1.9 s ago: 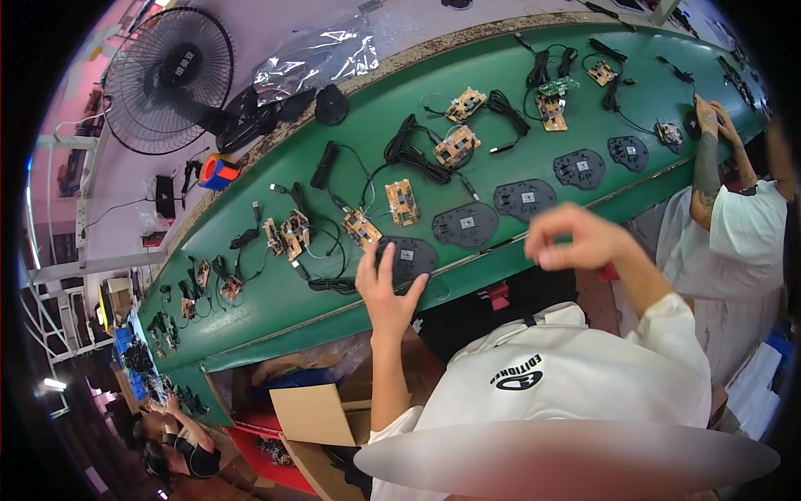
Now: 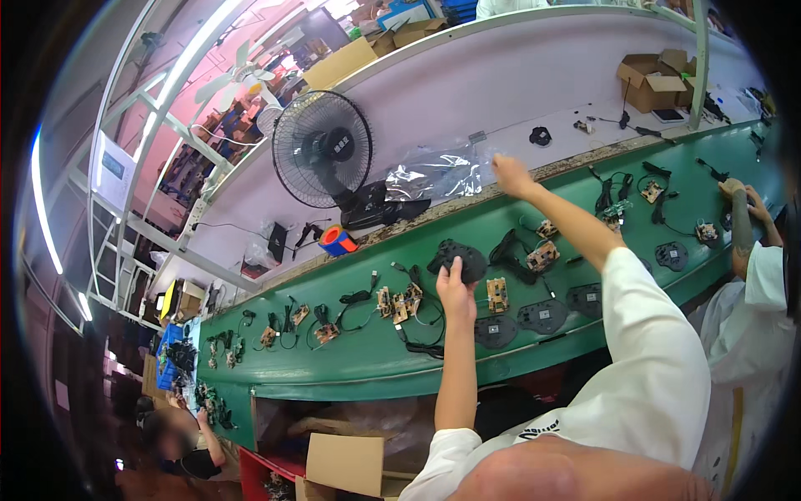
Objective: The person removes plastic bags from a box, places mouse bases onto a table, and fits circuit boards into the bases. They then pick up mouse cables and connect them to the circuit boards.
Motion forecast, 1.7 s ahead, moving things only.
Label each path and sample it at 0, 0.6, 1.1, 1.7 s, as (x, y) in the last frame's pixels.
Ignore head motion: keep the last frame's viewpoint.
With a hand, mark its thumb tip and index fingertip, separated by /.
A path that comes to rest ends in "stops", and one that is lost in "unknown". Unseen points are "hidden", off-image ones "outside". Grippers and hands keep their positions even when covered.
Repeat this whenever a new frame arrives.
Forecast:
black plastic mouse base: (457, 262) (484, 314) (485, 331) (485, 335)
small clear sensor lens: (494, 159) (504, 301) (488, 329) (487, 334)
left hand: (454, 258)/(455, 255) (482, 308)/(482, 301) (482, 334)/(483, 331) (437, 331)/(421, 309)
right hand: (492, 170)/(491, 169) (508, 309)/(504, 301) (495, 337)/(496, 329) (490, 341)/(493, 335)

